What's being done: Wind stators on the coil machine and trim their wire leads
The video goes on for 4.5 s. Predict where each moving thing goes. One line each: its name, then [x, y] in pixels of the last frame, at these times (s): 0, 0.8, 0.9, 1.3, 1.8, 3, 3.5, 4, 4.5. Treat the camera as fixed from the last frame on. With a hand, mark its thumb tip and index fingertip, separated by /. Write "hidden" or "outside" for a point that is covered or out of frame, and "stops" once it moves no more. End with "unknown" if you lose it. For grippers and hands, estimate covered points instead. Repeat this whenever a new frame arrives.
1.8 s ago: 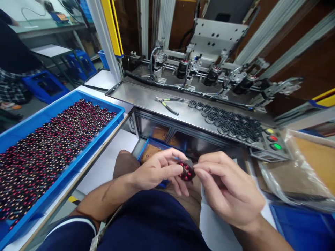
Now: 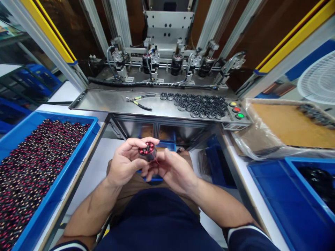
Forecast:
stator wound with red wire: [148, 151] [148, 155] [147, 154] [147, 154] [141, 167] [93, 162] [93, 159] [100, 153] [122, 156]
green and black cutting pliers: [139, 101] [139, 101] [139, 101] [139, 101] [139, 101] [139, 101] [139, 102] [138, 163] [146, 176]
left hand: [148, 161]/[146, 148] [150, 166]/[148, 144] [149, 166]/[148, 145] [148, 164]/[150, 147] [141, 174]/[146, 158] [92, 163]/[98, 154] [92, 159]/[97, 152] [105, 158]/[100, 145] [127, 163]/[122, 146]
right hand: [165, 150]/[147, 166] [156, 163]/[156, 160] [158, 157]/[158, 162] [161, 169]/[163, 155] [162, 153]/[161, 153] [142, 106]/[145, 96] [141, 105]/[143, 100] [140, 184]/[137, 160] [145, 188]/[138, 164]

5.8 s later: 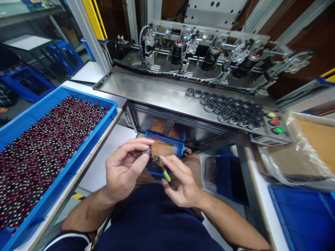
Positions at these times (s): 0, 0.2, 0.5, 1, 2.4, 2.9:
green and black cutting pliers: [165, 174] [165, 173] [166, 172] [165, 170] [176, 182] [175, 180]
left hand: [146, 156]/[148, 149] [147, 156]/[149, 149] [146, 157]/[149, 149] [148, 162]/[151, 154] [145, 164]/[143, 152] [145, 165]/[143, 153]
right hand: [166, 182]/[160, 158] [166, 181]/[160, 157] [167, 179]/[160, 157] [166, 177]/[161, 155] [181, 206]/[163, 167] [177, 199]/[159, 171]

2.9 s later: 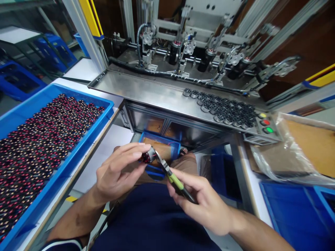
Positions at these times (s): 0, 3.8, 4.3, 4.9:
left hand: [144, 166]/[143, 154] outside outside outside
right hand: [177, 199]/[159, 172] outside outside outside

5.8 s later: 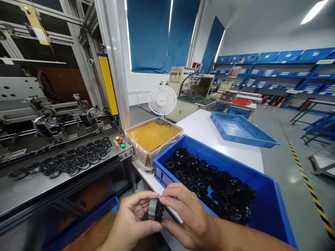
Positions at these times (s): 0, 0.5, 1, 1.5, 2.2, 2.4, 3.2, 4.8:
silver metal stator core: [153, 209] [152, 211] [150, 216] [145, 211] [140, 205] [147, 208] [150, 214] [37, 185]
black plastic stator end cap: [159, 211] [158, 213] [155, 220] [146, 213] [135, 206] [142, 208] [146, 214] hidden
black plastic stator end cap: hidden hidden hidden hidden hidden [160, 215] [156, 215] [35, 181]
right hand: [165, 218]/[160, 202] [166, 217]/[158, 205] [162, 226]/[155, 211] [167, 177]/[166, 170] [179, 167]/[175, 164] [168, 208]/[158, 203] [165, 219]/[156, 206] unknown

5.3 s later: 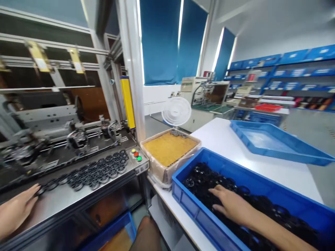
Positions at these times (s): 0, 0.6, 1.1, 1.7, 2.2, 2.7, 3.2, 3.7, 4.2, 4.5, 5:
silver metal stator core: hidden hidden [184, 141] [175, 158] outside outside outside outside [162, 223] [157, 239] [168, 242]
black plastic stator end cap: hidden hidden hidden hidden outside outside outside outside [163, 231] [152, 241] [163, 240]
right hand: [215, 203]/[206, 193] [218, 217]/[215, 214] [211, 223]/[214, 226] [213, 198]/[208, 195] outside/[183, 245] outside/[182, 243] outside/[180, 244] outside/[179, 250] [205, 189]/[206, 186] [207, 196]/[209, 192] [195, 226]/[184, 217]

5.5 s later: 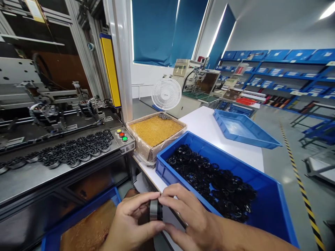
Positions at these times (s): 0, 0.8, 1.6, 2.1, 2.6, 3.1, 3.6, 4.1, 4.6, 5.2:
silver metal stator core: [154, 210] [154, 214] [69, 177] hidden hidden hidden hidden hidden hidden hidden
silver metal stator core: hidden hidden hidden hidden hidden hidden [165, 126] [139, 178] [152, 224] [147, 223]
black plastic stator end cap: hidden hidden hidden hidden hidden hidden hidden [191, 163] [159, 227] [155, 226]
left hand: [165, 226]/[162, 196] [164, 238]/[163, 200] [69, 181]/[71, 171] [34, 173]/[40, 164] [134, 125]/[133, 118] [165, 122]/[164, 118] [169, 126]/[163, 128] [144, 189]/[144, 168] [163, 250]/[160, 208] [157, 248]/[155, 205]

